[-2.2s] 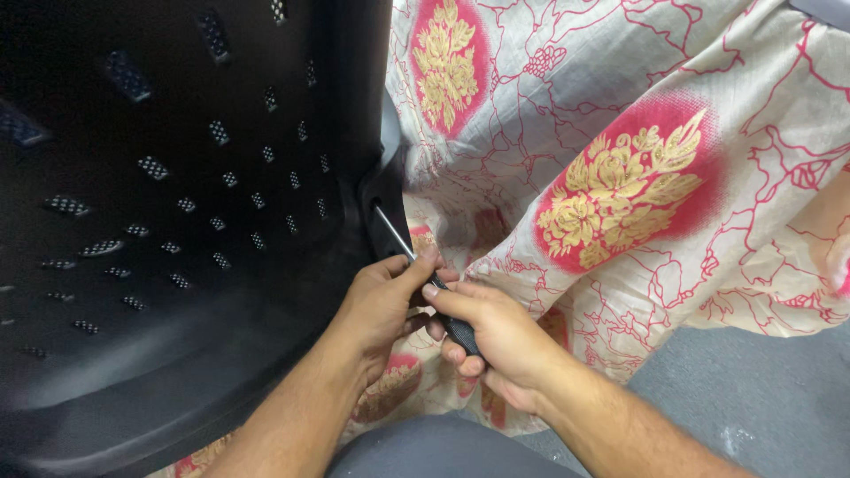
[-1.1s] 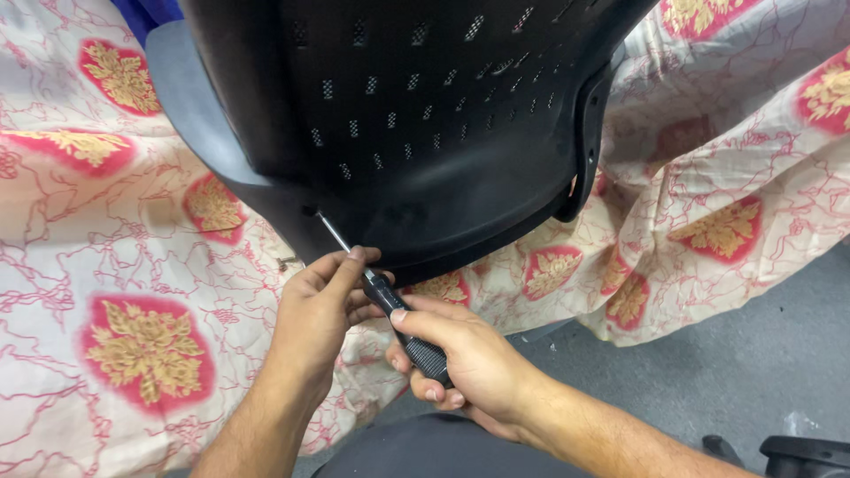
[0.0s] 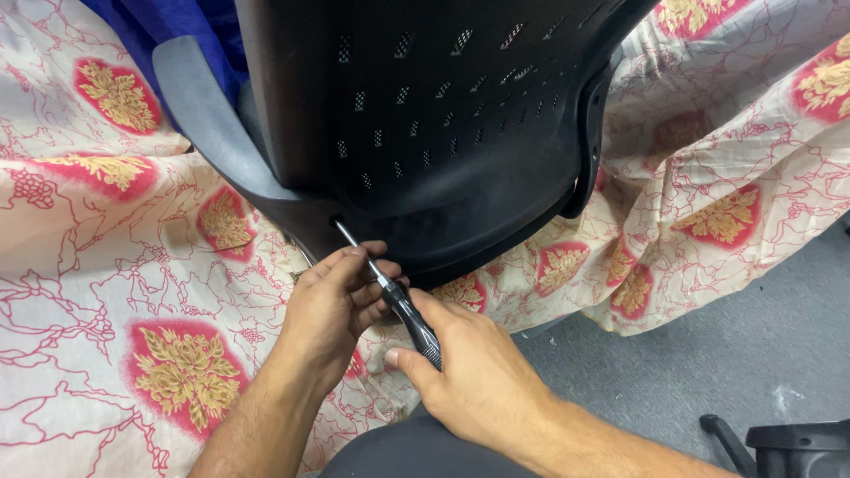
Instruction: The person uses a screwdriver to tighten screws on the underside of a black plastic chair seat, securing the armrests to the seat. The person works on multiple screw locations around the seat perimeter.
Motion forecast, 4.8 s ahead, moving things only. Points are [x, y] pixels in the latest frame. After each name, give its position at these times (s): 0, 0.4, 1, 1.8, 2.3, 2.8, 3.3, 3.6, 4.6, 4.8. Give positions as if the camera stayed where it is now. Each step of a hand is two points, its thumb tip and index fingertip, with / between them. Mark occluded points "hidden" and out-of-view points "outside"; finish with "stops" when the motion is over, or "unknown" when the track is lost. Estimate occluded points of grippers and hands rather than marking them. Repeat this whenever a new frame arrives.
black-handled screwdriver: [392, 291] [395, 289] [389, 292] [389, 296] [392, 294] [385, 294] [376, 296] [369, 296] [374, 298] [373, 291]
left hand: [354, 249]/[380, 248] [361, 246]/[383, 247] [360, 247]/[379, 257] [300, 214]/[303, 206] [382, 269]/[402, 290] [371, 255]/[403, 269] [309, 240]/[267, 221] [319, 246]/[302, 224] stops
right hand: [387, 348]/[391, 294] [394, 339]/[388, 308] [397, 326]/[391, 317] [414, 305]/[392, 321] [408, 308]/[404, 310] [403, 293]/[394, 310] [377, 329]/[374, 318] [389, 312]/[378, 298] [372, 339]/[378, 299] [385, 313]/[381, 299]

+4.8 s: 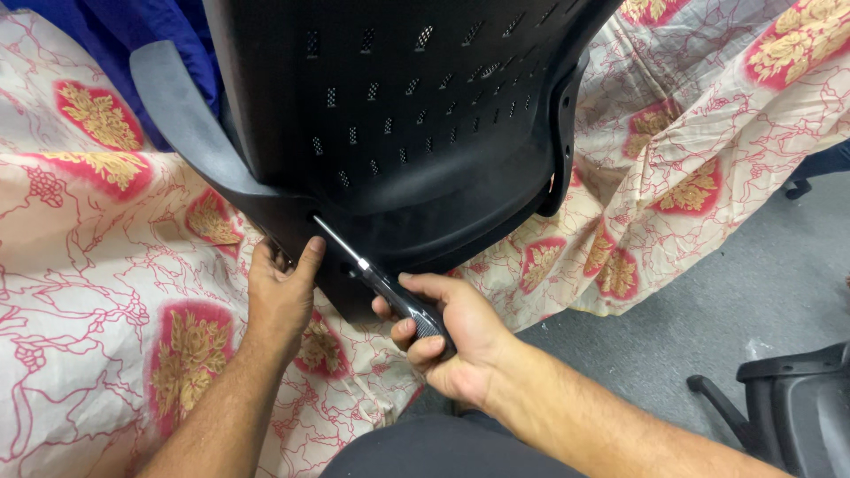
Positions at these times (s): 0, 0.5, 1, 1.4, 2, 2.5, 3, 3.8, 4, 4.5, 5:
left hand: [319, 242]/[300, 231] [318, 239]/[299, 228] [317, 241]/[300, 231] [315, 241]/[296, 231] [316, 240]/[296, 232] [351, 251]/[368, 264] [294, 201]/[297, 191] [290, 199]/[302, 202] stops
right hand: [390, 296]/[383, 286] [390, 301]/[383, 284] [392, 289]/[380, 302] [379, 294]/[377, 295] [382, 280]/[368, 296] [373, 306]/[375, 297] [361, 335]/[357, 315] [377, 303]/[375, 301] [376, 301]/[376, 287] [381, 302]/[382, 288] [383, 296]/[383, 290]

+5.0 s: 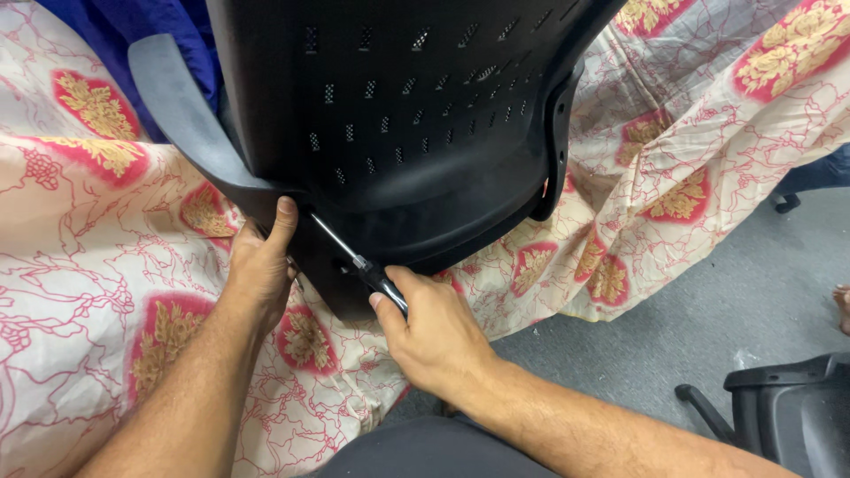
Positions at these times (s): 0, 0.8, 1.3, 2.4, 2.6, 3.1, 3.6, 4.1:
black-handled screwdriver: [372, 275] [351, 285] [358, 285] [357, 283] [361, 280] [352, 284] [362, 289] [484, 245]
left hand: [287, 199]/[296, 200] [283, 203]/[292, 207] [335, 248]/[359, 260] [295, 198]/[278, 188] [299, 199]/[274, 189] [297, 198]/[278, 187] [294, 199]/[271, 194] [286, 220]/[226, 218]
right hand: [372, 294]/[372, 288] [355, 272]/[344, 314] [359, 278]/[350, 304] [364, 298]/[353, 312] [360, 297]/[358, 313] [359, 271]/[368, 321] [369, 282]/[377, 330] [503, 253]/[480, 258]

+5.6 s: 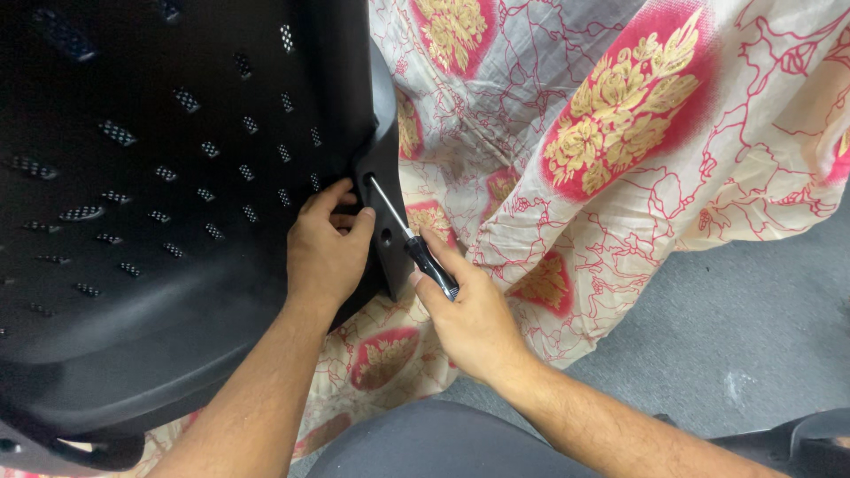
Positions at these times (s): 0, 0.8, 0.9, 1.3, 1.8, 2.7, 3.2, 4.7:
left hand: [368, 212]/[351, 182] [369, 212]/[352, 182] [369, 212]/[350, 183] [367, 211]/[351, 182] [367, 211]/[351, 184] [369, 212]/[352, 185] [375, 210]/[375, 213] [382, 208]/[387, 213]
right hand: [420, 281]/[428, 235] [407, 276]/[419, 219] [407, 277]/[416, 225] [410, 280]/[417, 231] [412, 286]/[425, 230] [417, 282]/[425, 234] [417, 272]/[398, 254] [414, 288]/[400, 262]

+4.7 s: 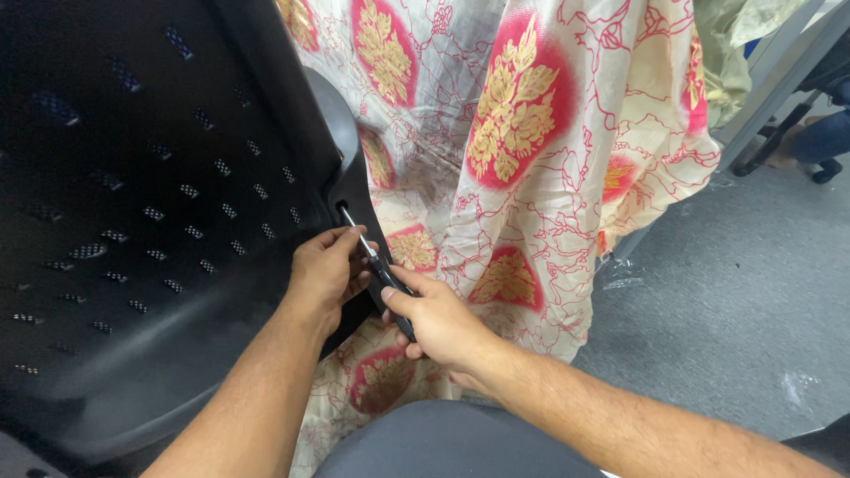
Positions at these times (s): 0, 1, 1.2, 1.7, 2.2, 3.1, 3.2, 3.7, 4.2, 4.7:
black-handled screwdriver: [381, 268] [379, 256] [375, 258] [377, 257] [375, 265] [341, 406] [332, 415] [324, 440] [315, 442] outside
small brass-colored screw: hidden hidden hidden hidden hidden hidden hidden [177, 383] [154, 402] [139, 452]
left hand: [359, 228]/[367, 233] [356, 220]/[375, 228] [357, 220]/[374, 230] [360, 217]/[373, 228] [360, 226]/[374, 240] [166, 413]/[164, 407] [177, 410]/[173, 400] [184, 389]/[177, 375] [162, 402]/[161, 398] [129, 464]/[139, 440]
right hand: [389, 295]/[380, 274] [377, 267]/[380, 292] [380, 263]/[367, 291] [362, 284]/[373, 300] [377, 278]/[375, 300] [341, 443]/[361, 442] [330, 454]/[351, 452] outside/[340, 475] [311, 477]/outside outside

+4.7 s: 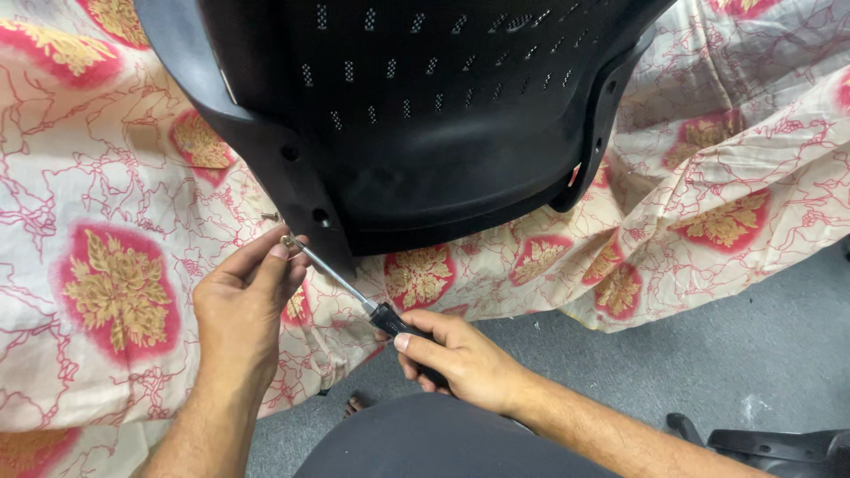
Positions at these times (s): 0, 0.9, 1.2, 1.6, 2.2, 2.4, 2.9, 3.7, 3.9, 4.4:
black-handled screwdriver: [382, 316] [379, 327] [383, 317] [372, 315] [357, 316] [351, 312] stops
small brass-colored screw: [288, 242] [304, 243] [317, 234] [319, 233] [314, 221] [312, 216] [308, 220] [305, 222] stops
left hand: [281, 248]/[285, 230] [298, 249]/[306, 233] [309, 243]/[319, 228] [313, 235]/[322, 225] [310, 224]/[300, 227] [309, 222]/[303, 224] [301, 218]/[301, 223] [305, 238]/[322, 246] [317, 247]/[340, 254] [320, 247]/[340, 256]
right hand: [401, 339]/[389, 350] [399, 339]/[373, 341] [408, 327]/[372, 336] [386, 332]/[364, 337] [343, 350]/[354, 332] [331, 352]/[352, 329] [331, 349]/[355, 318] [355, 330]/[347, 327] [367, 315]/[332, 326] [362, 325]/[328, 331]

